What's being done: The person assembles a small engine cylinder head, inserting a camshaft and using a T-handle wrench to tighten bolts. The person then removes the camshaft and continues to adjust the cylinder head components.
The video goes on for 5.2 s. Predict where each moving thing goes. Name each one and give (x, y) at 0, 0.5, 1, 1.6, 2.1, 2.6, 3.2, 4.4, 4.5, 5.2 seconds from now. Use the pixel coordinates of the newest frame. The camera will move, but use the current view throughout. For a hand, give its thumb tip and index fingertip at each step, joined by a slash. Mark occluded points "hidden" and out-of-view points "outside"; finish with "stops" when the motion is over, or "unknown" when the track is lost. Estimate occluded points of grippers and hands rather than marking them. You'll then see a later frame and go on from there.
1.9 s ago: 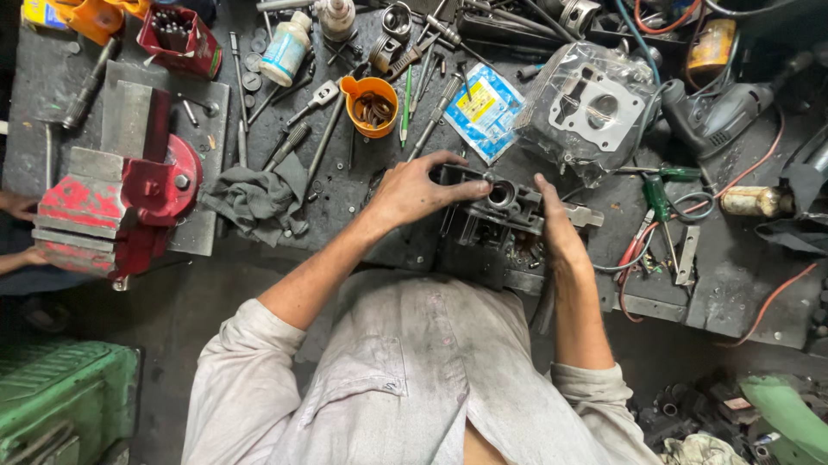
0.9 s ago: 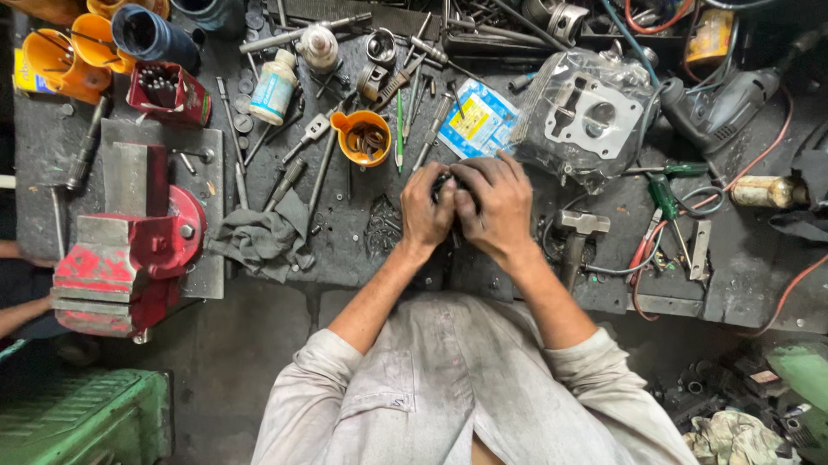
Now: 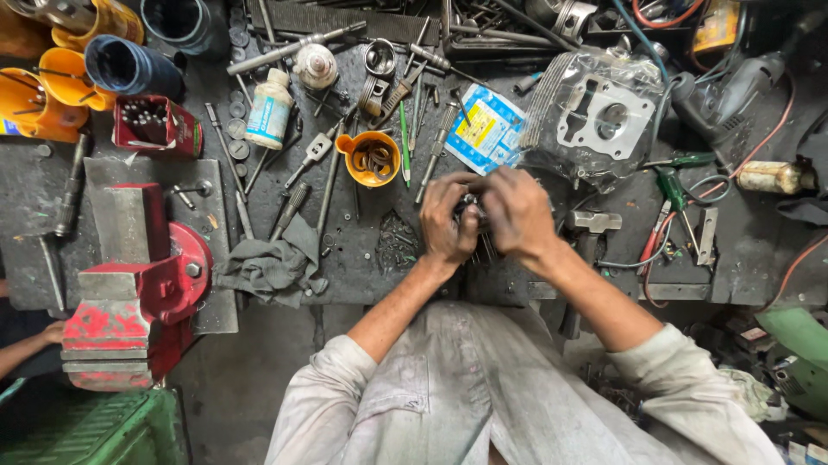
dark greasy engine cylinder head: (476, 222) (484, 223) (490, 212) (525, 194) (513, 215) (506, 230) (521, 229) (509, 243) (508, 243) (499, 242)
left hand: (475, 205)/(473, 187) (474, 207)/(459, 187) (483, 205)/(467, 188) (483, 207)/(466, 187) (481, 207)/(469, 195) (495, 208)/(476, 197) (459, 207)/(439, 186) (477, 260)/(455, 232) (476, 258)/(447, 232) (479, 255)/(452, 225)
right hand: (487, 192)/(482, 185) (492, 161)/(487, 156) (531, 155)/(517, 144) (593, 166)/(569, 155) (476, 218)/(481, 190) (503, 211)/(495, 192) (572, 187)/(543, 177) (503, 260)/(501, 248) (504, 258)/(499, 246) (495, 251)/(495, 228)

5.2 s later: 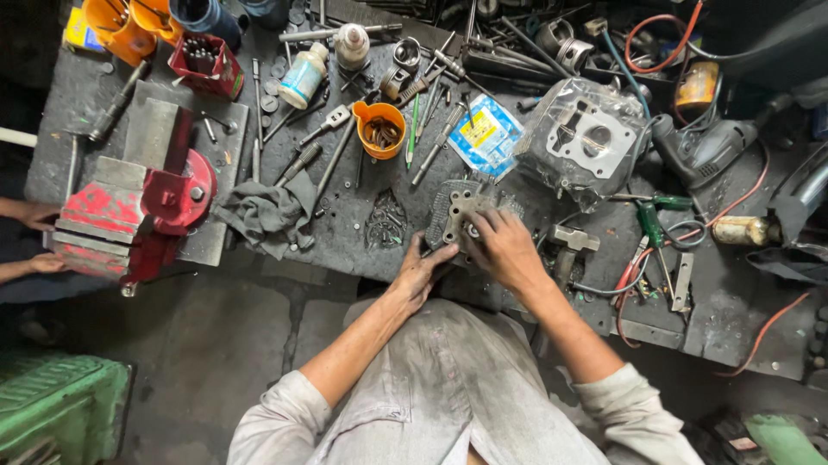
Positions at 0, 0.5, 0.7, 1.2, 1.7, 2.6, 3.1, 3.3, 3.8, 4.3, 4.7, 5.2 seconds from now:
dark greasy engine cylinder head: (468, 217) (478, 229) (458, 216) (458, 216) (458, 216) (476, 216) (498, 207) (446, 223) (412, 255) (415, 262) (422, 262) (424, 264)
steel T-handle wrench with thin shaft: (457, 70) (457, 70) (457, 70) (457, 70) (518, 15) (631, 146) (628, 234) (615, 252) (478, 316) (463, 325) stops
left hand: (454, 250)/(436, 229) (449, 248)/(429, 222) (408, 242)/(411, 227) (278, 154)/(272, 154) (276, 121)/(260, 108) (445, 268)/(510, 213) (478, 242)/(510, 173) (437, 244)/(408, 188) (422, 298)/(386, 278) (418, 301)/(373, 235) (423, 303)/(384, 235) (425, 307)/(385, 237)
right hand: (467, 239)/(469, 215) (640, 169)/(641, 133) (467, 221)/(464, 195) (471, 82)/(480, 78) (538, 86)/(529, 70) (631, 168)/(620, 128) (622, 238)/(614, 209) (610, 255)/(603, 227) (474, 315)/(471, 295) (468, 328)/(473, 309) stops

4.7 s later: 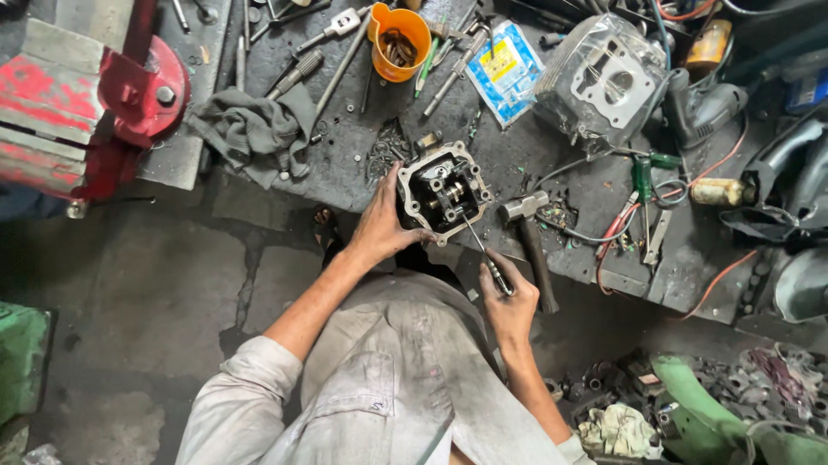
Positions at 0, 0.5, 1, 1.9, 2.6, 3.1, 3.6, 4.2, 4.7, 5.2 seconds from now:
dark greasy engine cylinder head: (444, 191) (444, 195) (464, 179) (463, 180) (464, 183) (463, 181) (461, 182) (461, 191) (465, 186) (470, 189)
steel T-handle wrench with thin shaft: (489, 262) (492, 260) (503, 225) (508, 222) (512, 227) (530, 217) (511, 221) (524, 223) (516, 220) (530, 222)
left hand: (430, 238)/(395, 161) (432, 242)/(396, 163) (450, 228)/(416, 150) (453, 231)/(416, 153) (452, 232)/(416, 157) (452, 231)/(419, 155) (452, 231)/(414, 159) (452, 240)/(417, 169) (460, 234)/(416, 161) (461, 237)/(426, 165)
right hand: (483, 268)/(492, 251) (485, 267)/(491, 247) (521, 253)/(501, 214) (524, 251)/(499, 215) (511, 238)/(514, 218) (540, 216)/(560, 180) (516, 272)/(492, 263) (543, 218)/(561, 207) (538, 281)/(494, 263) (552, 217)/(567, 207)

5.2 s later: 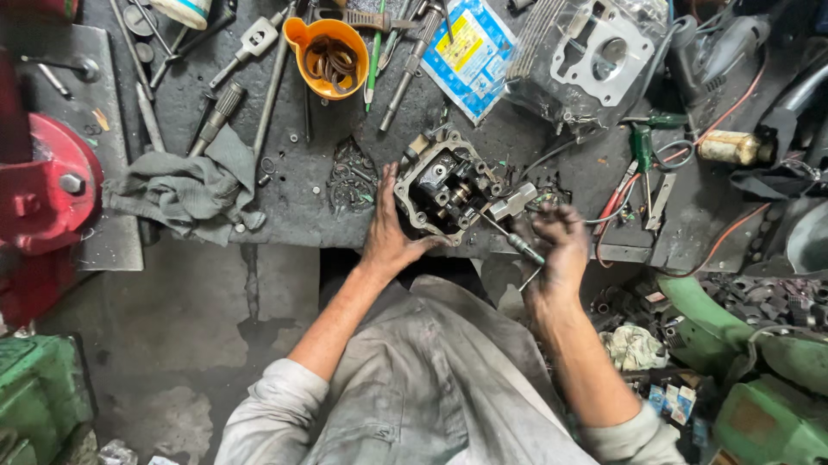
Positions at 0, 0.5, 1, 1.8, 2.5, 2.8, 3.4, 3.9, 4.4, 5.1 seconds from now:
dark greasy engine cylinder head: (448, 189) (443, 185) (444, 183) (447, 180) (446, 179) (447, 180) (444, 181) (442, 181) (444, 175) (445, 171)
steel T-handle wrench with thin shaft: (515, 240) (503, 236) (512, 236) (513, 238) (502, 233) (511, 234) (504, 237) (510, 227) (503, 221) (502, 226)
left hand: (444, 244)/(390, 176) (449, 249)/(385, 178) (448, 244)/(390, 171) (465, 242)/(409, 169) (460, 238)/(421, 174) (461, 237)/(419, 176) (459, 238)/(418, 180) (459, 234)/(415, 175) stops
right hand: (542, 224)/(559, 209) (532, 310)/(480, 286) (538, 230)/(565, 204) (527, 237)/(543, 219) (525, 291)/(496, 280) (525, 232)/(541, 215) (513, 285)/(502, 290) (531, 219)/(551, 202) (508, 273)/(504, 265) (512, 291)/(483, 284)

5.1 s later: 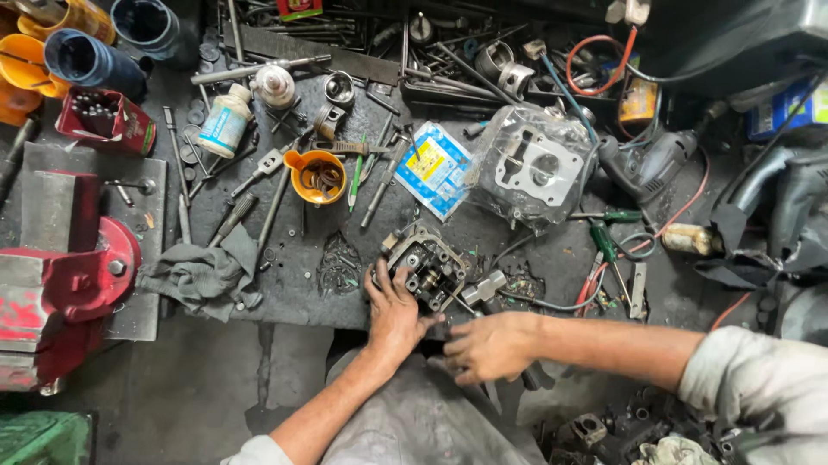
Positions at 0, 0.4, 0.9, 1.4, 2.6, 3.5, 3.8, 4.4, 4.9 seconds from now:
steel T-handle wrench with thin shaft: (477, 319) (475, 313) (469, 317) (473, 314) (476, 312) (475, 312) (463, 307) (473, 313) (472, 311)
right hand: (489, 384)/(460, 376) (493, 315)/(508, 306) (483, 371)/(445, 350) (483, 324)/(494, 302) (495, 306)/(513, 292) (479, 308)/(497, 291) (474, 355)/(443, 336) (482, 313)/(502, 302) (492, 371)/(448, 364)

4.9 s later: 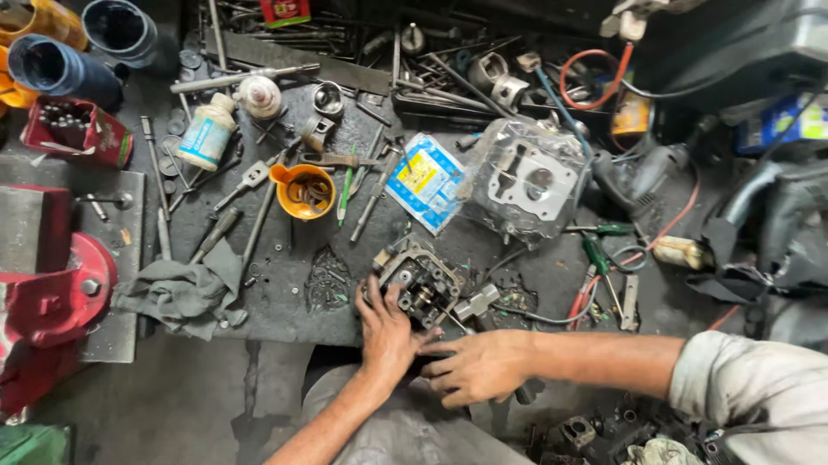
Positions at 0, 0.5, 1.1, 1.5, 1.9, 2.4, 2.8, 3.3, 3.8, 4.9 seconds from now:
right hand: (490, 397)/(444, 392) (481, 332)/(500, 320) (494, 399)/(470, 387) (481, 328)/(496, 315) (481, 401)/(449, 391) (473, 340)/(492, 322) (476, 397)/(443, 384) (485, 338)/(496, 334) (479, 380)/(461, 387) (488, 385)/(456, 378)

